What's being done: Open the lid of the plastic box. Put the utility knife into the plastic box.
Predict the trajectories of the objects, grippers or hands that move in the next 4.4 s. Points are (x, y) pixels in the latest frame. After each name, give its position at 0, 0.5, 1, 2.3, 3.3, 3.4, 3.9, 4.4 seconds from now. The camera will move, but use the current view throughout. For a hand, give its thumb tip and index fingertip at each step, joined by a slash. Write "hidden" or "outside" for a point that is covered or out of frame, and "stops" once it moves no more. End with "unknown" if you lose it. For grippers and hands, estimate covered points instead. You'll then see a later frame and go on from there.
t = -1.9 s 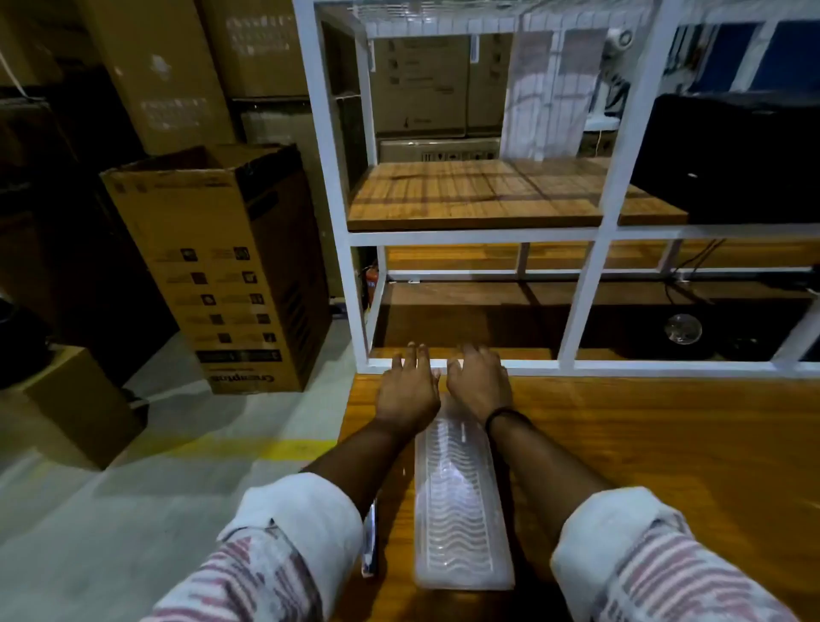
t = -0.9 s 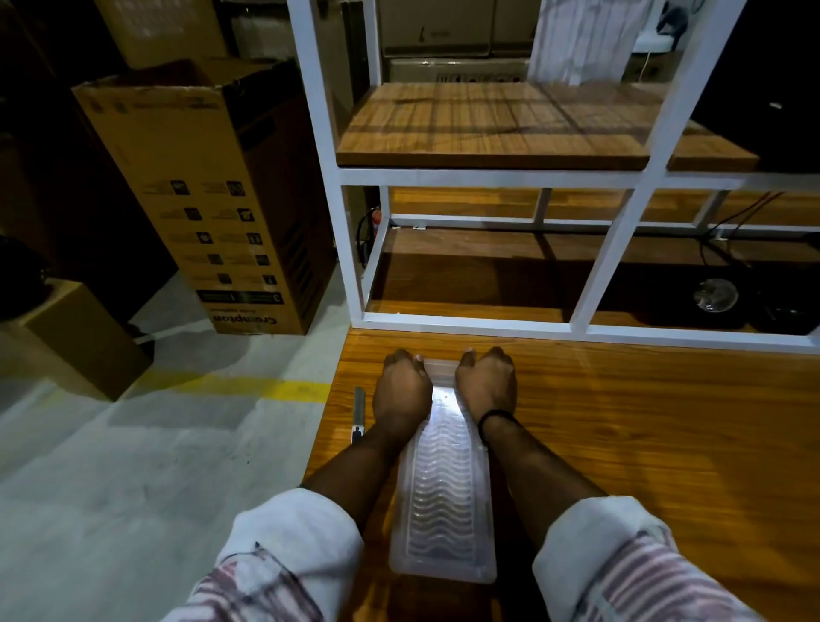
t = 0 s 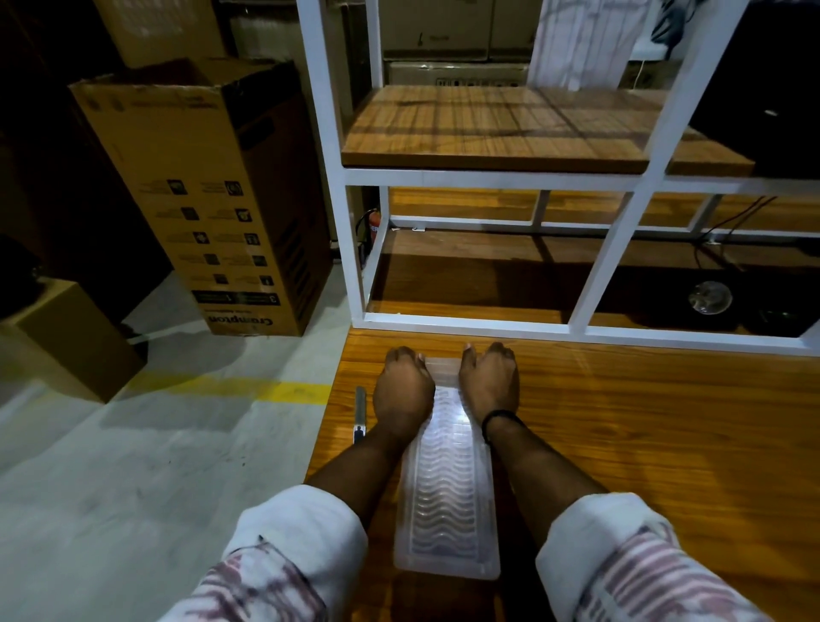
clear plastic box with white wavy insert: (447, 471) (447, 467) (447, 447) (448, 440) (448, 448) stops
clear plastic lid: (447, 462) (447, 462) (447, 443) (450, 432) (509, 430) (522, 435) (555, 445) (547, 446)
silver utility knife: (360, 430) (360, 430) (360, 430) (360, 430) (360, 430) (360, 430) (360, 430) (357, 450)
left hand: (417, 350)/(414, 357) (423, 408)/(410, 408) (422, 395)/(413, 393) (408, 445)/(422, 436) (409, 444)/(418, 426) (404, 444)/(414, 428) (403, 446)/(417, 433) (371, 471)/(344, 470)
right hand: (470, 343)/(487, 352) (476, 401)/(488, 417) (471, 384)/(487, 394) (412, 462)/(483, 445) (511, 439)/(513, 410) (540, 448)/(544, 409) (561, 493)/(594, 457) (560, 475)/(572, 458)

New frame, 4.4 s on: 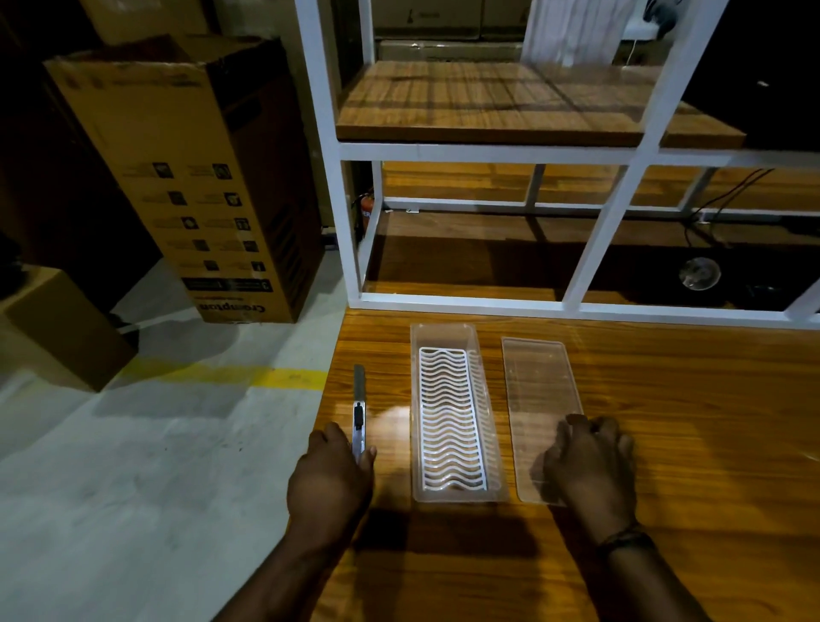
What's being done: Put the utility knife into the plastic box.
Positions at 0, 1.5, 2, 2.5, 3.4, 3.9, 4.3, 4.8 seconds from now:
silver utility knife: (359, 422) (429, 396) (444, 393) (447, 389) (451, 380) (450, 377) (449, 376) (456, 409)
left hand: (373, 442)/(346, 443) (434, 404)/(421, 408) (453, 480)/(440, 382) (463, 463)/(444, 372) (464, 448)/(444, 362) (467, 444)/(442, 360) (468, 444)/(444, 359) (428, 420)/(413, 381)
right hand: (557, 444)/(568, 427) (435, 354)/(427, 383) (450, 357)/(442, 364) (450, 365)/(445, 366) (452, 377)/(449, 368) (450, 387)/(448, 370) (450, 396)/(452, 377) (454, 425)/(454, 385)

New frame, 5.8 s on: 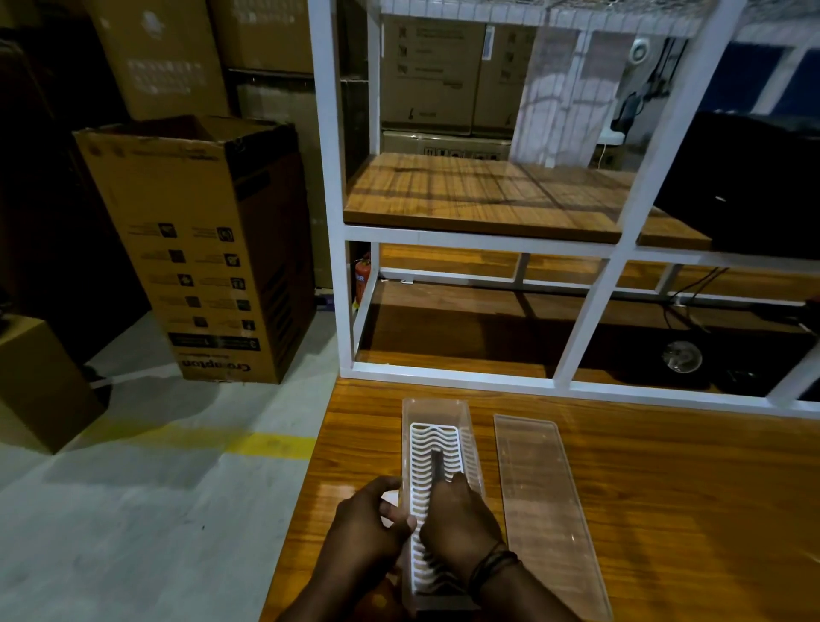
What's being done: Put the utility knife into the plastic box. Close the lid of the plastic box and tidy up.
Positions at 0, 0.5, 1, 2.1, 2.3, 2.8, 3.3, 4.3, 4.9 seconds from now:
clear plastic lid: (547, 512) (545, 510) (548, 496) (460, 501) (456, 497) (443, 494) (435, 501) stops
silver utility knife: (438, 475) (436, 498) stops
left hand: (416, 520)/(407, 481) (413, 518)/(405, 483) (412, 519)/(406, 485) (397, 515)/(417, 481) (409, 511)/(422, 480) (405, 548)/(403, 509) (391, 576)/(398, 540) (405, 484)/(393, 431) (408, 485)/(413, 415)
right hand: (412, 513)/(431, 463) (531, 544)/(582, 516) (544, 509)/(534, 481) (409, 539)/(438, 471) (411, 548)/(438, 477) (459, 551)/(484, 517) (471, 567)/(474, 562) (473, 487)/(478, 439) (459, 479)/(460, 424)

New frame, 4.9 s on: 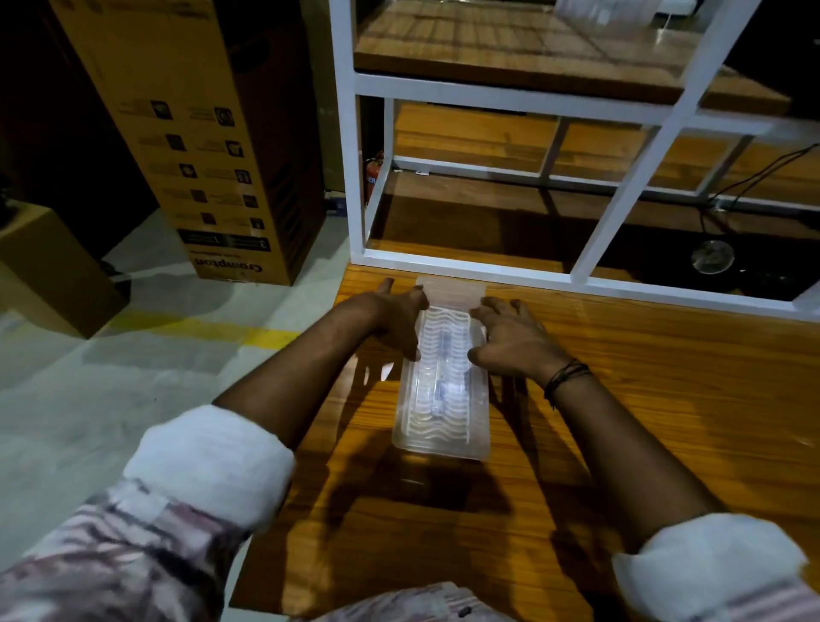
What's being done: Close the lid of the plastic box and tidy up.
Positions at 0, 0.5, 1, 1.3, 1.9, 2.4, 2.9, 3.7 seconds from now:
left hand: (417, 356)/(425, 295) (411, 354)/(418, 291) (414, 352)/(422, 316) (413, 359)/(421, 330) (399, 436)/(424, 331) (438, 434)/(415, 365) (428, 413)/(430, 329) (444, 363)/(441, 302)
right hand: (467, 353)/(471, 306) (472, 351)/(474, 313) (477, 349)/(470, 315) (478, 363)/(471, 343) (474, 449)/(468, 350) (449, 444)/(470, 365) (449, 415)/(463, 344) (442, 372)/(449, 313)

